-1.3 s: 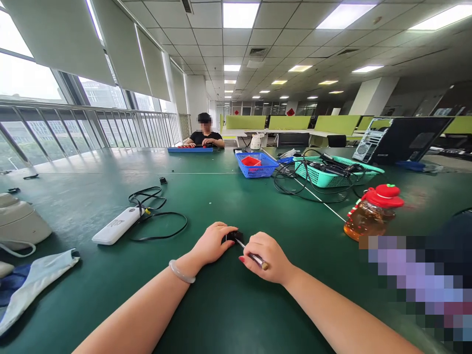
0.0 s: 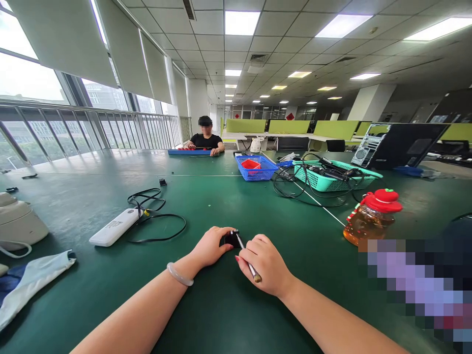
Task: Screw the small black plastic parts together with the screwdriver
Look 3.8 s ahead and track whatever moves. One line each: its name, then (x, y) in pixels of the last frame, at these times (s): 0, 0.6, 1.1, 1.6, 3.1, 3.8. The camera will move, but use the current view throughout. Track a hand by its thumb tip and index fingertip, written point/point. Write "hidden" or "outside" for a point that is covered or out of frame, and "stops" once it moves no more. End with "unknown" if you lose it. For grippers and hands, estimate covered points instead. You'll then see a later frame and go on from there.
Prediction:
small screwdriver: (248, 260) (262, 240) (254, 249) (256, 249) (247, 245) (253, 234)
right hand: (241, 253)/(244, 263) (255, 230)/(258, 244) (245, 243)/(248, 254) (245, 242)/(253, 258) (244, 245)/(238, 246) (252, 237)/(250, 224)

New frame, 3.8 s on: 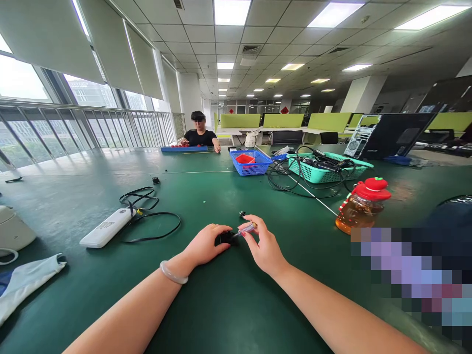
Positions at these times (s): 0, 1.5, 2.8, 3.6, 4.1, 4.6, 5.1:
small screwdriver: (246, 229) (263, 226) (262, 233) stops
black plastic housing: (225, 238) hidden (93, 281) (96, 285) (96, 284) (95, 287) (101, 280)
small black plastic insert with metal contacts: (242, 214) (245, 260) (95, 275) hidden hidden (86, 274) hidden
left hand: (229, 245)/(232, 231) (249, 265)/(251, 257) (80, 275)/(91, 267) (90, 282)/(107, 275) (76, 285)/(89, 276) (83, 282)/(99, 258) (95, 283)/(113, 267)
right hand: (246, 232)/(244, 219) (269, 213)/(271, 209) (264, 217)/(267, 210) stops

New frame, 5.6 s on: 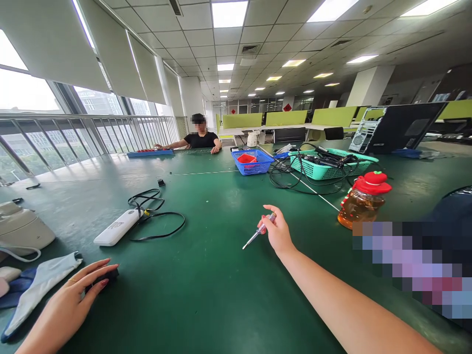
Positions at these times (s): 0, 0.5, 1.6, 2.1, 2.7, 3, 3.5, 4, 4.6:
small screwdriver: (260, 229) (261, 228) (261, 231) (246, 241) (244, 248) (244, 247) (246, 246) (248, 243) (265, 222)
black plastic housing: (108, 277) (107, 279) (231, 227) (232, 228) (233, 229) (233, 228) (233, 228) (233, 228) (237, 232)
left hand: (104, 277)/(118, 268) (112, 274)/(120, 261) (234, 231)/(232, 216) (234, 233)/(234, 224) (234, 232)/(235, 224) (233, 233)/(235, 224) (234, 233)/(237, 224) (235, 234)/(238, 223) (240, 239)/(241, 225)
right hand: (261, 214)/(263, 208) (263, 214)/(265, 206) (255, 231)/(252, 237) (245, 242)/(236, 245) (245, 255)/(239, 260) (246, 253)/(239, 258) (247, 251)/(240, 257) (248, 245)/(241, 250) (264, 214)/(263, 213)

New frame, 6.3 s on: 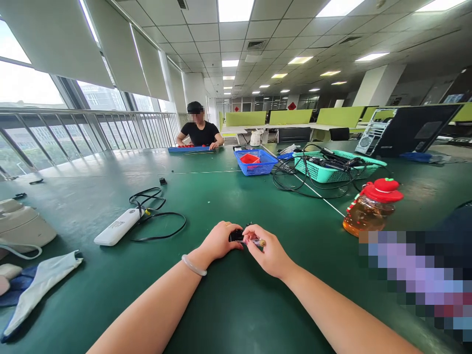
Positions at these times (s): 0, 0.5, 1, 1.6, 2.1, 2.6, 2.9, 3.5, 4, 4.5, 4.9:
small screwdriver: (252, 242) (259, 233) (271, 222) (270, 225) (272, 228) (268, 231) stops
black plastic housing: (236, 236) (237, 237) (236, 236) (239, 238) (238, 243) (144, 267) (121, 274) (121, 275) (121, 271) (119, 278) (118, 279)
small black plastic insert with metal contacts: (249, 227) (249, 227) (249, 227) (249, 227) (206, 236) (155, 247) (118, 254) (115, 265) hidden hidden hidden
left hand: (243, 245)/(243, 232) (242, 243)/(242, 231) (226, 227)/(232, 221) (249, 240)/(247, 223) (240, 247)/(243, 243) (147, 267)/(153, 259) (126, 256)/(126, 248) (123, 266)/(121, 260) (118, 269)/(126, 253) (112, 271)/(123, 261) (115, 282)/(123, 268)
right hand: (247, 240)/(244, 238) (256, 228)/(253, 227) (269, 217)/(268, 217) (269, 218)/(267, 218) (276, 216)/(276, 216) (271, 218)/(270, 219) stops

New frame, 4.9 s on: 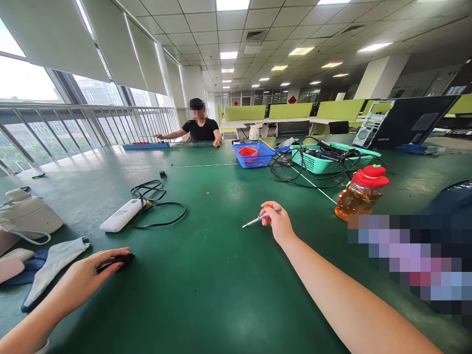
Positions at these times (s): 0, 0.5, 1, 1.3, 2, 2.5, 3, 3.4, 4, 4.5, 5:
small screwdriver: (262, 217) (262, 217) (261, 218) (262, 217) (252, 234) (255, 229) (249, 242) (253, 236) (253, 231) (260, 218) (256, 220)
black plastic housing: (124, 261) (121, 264) (125, 261) (126, 262) (232, 220) (235, 223) stops
left hand: (121, 262)/(128, 251) (108, 262)/(116, 252) (128, 262)/(134, 249) (128, 262)/(130, 246) (232, 222)/(235, 209) (237, 227)/(240, 215) (236, 228)/(240, 213) (238, 228)/(240, 215) (238, 228)/(240, 214) (238, 229)/(242, 213) (238, 230)/(240, 209)
right hand: (263, 206)/(263, 207) (263, 206)/(263, 207) (263, 207)/(263, 207) (263, 207)/(262, 207) (240, 234)/(241, 238) (247, 227)/(248, 235) (238, 240)/(245, 244) (245, 231)/(249, 239) (246, 228)/(248, 235) (259, 204)/(257, 220) (252, 208)/(254, 223)

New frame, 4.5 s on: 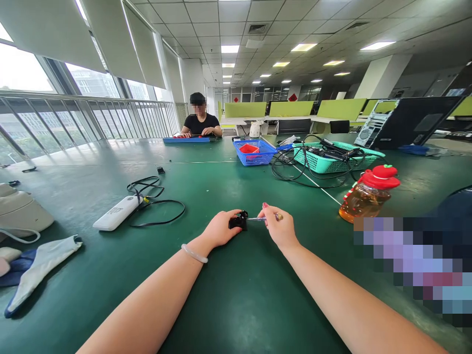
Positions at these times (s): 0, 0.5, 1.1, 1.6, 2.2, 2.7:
small screwdriver: (264, 218) (260, 221) (256, 232) (262, 223) (270, 211) (275, 211)
left hand: (240, 229)/(244, 212) (240, 230)/(242, 209) (243, 235)/(247, 217) (242, 231)/(248, 218) (227, 217)/(233, 215) (253, 234)/(250, 214)
right hand: (263, 204)/(261, 221) (256, 208)/(258, 224) (248, 223)/(254, 239) (255, 211)/(256, 227) (268, 200)/(266, 213) (279, 197)/(271, 211)

